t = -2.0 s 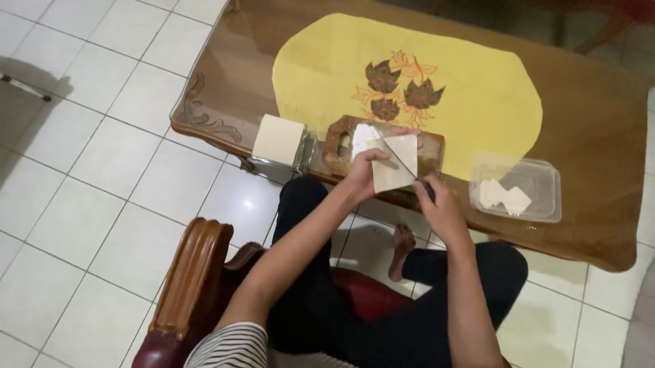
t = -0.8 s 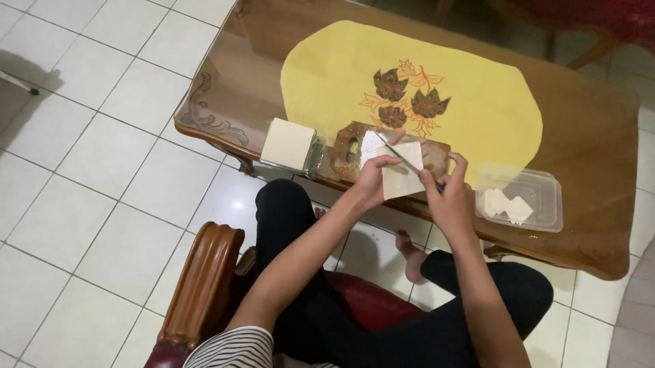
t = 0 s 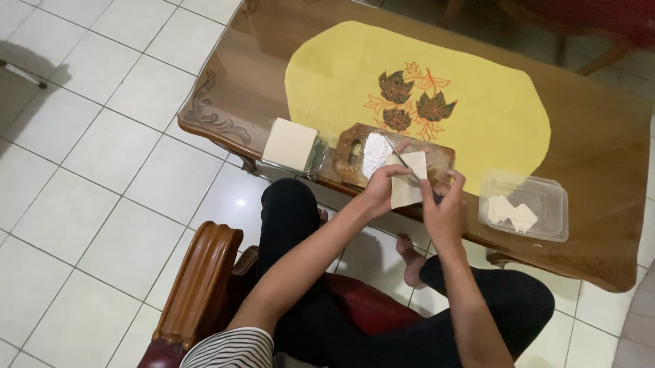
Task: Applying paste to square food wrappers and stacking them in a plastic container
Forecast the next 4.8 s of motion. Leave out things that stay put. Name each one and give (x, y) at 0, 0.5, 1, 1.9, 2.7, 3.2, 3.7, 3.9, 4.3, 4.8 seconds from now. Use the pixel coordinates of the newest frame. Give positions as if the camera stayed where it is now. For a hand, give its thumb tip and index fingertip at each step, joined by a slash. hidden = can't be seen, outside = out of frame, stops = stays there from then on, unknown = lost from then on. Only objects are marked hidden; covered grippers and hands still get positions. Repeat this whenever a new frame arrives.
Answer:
knife with black handle: (411, 172) (416, 173) (427, 173) (437, 167) (437, 170) (423, 176) (420, 171) (432, 172) (423, 169) (415, 173)
left hand: (411, 172)/(421, 160) (409, 171)/(416, 163) (407, 160)/(416, 153) (411, 162)/(418, 149) (412, 159)/(419, 153) (416, 165)/(423, 161) (407, 166)/(412, 150) (408, 170)/(405, 144) (403, 156)/(410, 149) (403, 153)/(413, 150)
right hand: (423, 181)/(446, 174) (425, 180)/(449, 174) (438, 176)/(460, 173) (446, 174)/(470, 171) (446, 174)/(468, 172) (426, 180)/(451, 175) (425, 178)/(450, 172) (438, 175)/(463, 173) (428, 178)/(455, 173) (418, 177)/(441, 173)

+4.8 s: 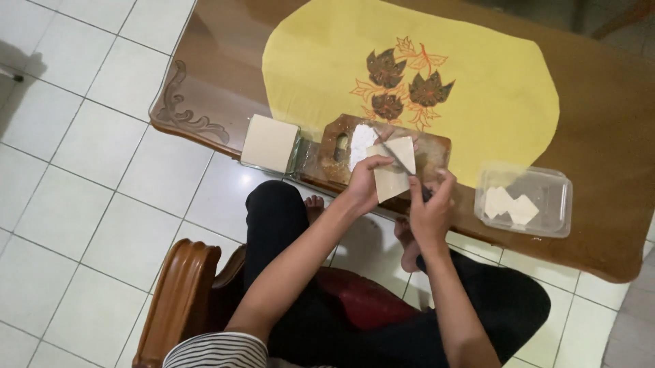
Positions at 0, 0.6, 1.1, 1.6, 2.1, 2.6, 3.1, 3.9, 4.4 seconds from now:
knife with black handle: (407, 172) (421, 176) (423, 170) (415, 175) (421, 174) (423, 174) (411, 175) (413, 175) (419, 174)
left hand: (393, 152)/(405, 146) (393, 156)/(400, 136) (390, 164)/(394, 133) (392, 161)/(403, 146) (392, 162)/(397, 129) (392, 163)/(400, 129) (397, 151)/(409, 133) (397, 162)/(401, 129) (393, 162)/(399, 127)
right hand: (410, 178)/(435, 171) (425, 177)/(448, 170) (428, 173)/(452, 165) (422, 182)/(445, 171) (426, 177)/(447, 170) (429, 179)/(448, 174) (420, 181)/(440, 175) (420, 181)/(438, 176) (427, 178)/(444, 172)

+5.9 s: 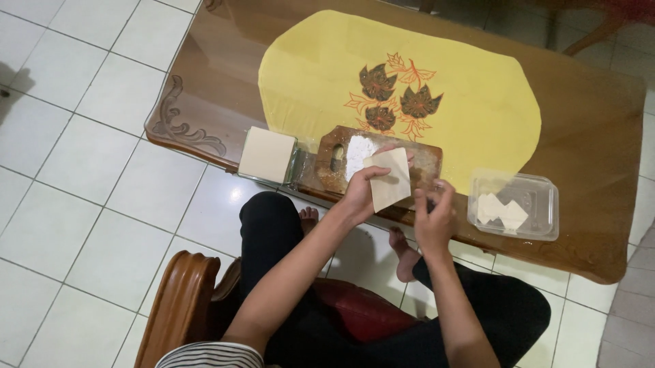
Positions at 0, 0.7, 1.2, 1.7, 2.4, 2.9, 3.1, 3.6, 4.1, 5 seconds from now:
knife with black handle: (413, 185) (417, 183) (399, 185) (424, 178) (413, 184) (424, 179) (408, 187) (422, 183) (417, 184) (423, 180)
left hand: (391, 169)/(395, 143) (390, 162)/(399, 152) (391, 160)/(402, 153) (393, 161)/(401, 153) (392, 158)/(400, 149) (393, 159)/(402, 150) (391, 157)/(398, 141) (391, 165)/(394, 143) (391, 170)/(390, 134) (385, 171)/(386, 133)

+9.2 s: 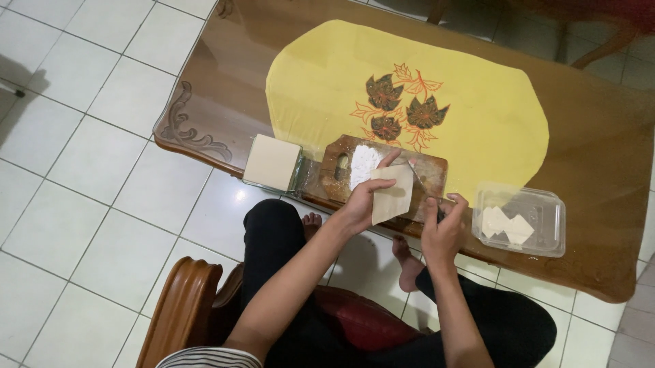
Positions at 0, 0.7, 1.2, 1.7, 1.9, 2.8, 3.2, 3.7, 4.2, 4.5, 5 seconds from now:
knife with black handle: (426, 192) (428, 193) (428, 193) (423, 186) (424, 184) (419, 195) (419, 195) (412, 196) (418, 194) (407, 200) (410, 199)
left hand: (393, 182)/(397, 152) (392, 182)/(398, 151) (391, 182)/(397, 153) (392, 181)/(397, 152) (390, 180)/(396, 151) (389, 181)/(394, 150) (391, 178)/(396, 150) (389, 178)/(394, 150) (384, 175)/(389, 148) (388, 166)/(398, 152) (384, 174)/(388, 147)
right hand: (435, 198)/(449, 197) (436, 198)/(451, 197) (437, 199)/(450, 197) (436, 199)/(446, 197) (436, 199)/(447, 196) (427, 201)/(440, 196) (425, 201)/(437, 197) (422, 201)/(436, 198) (427, 202)/(438, 200) (417, 204)/(428, 202) (417, 204)/(427, 202)

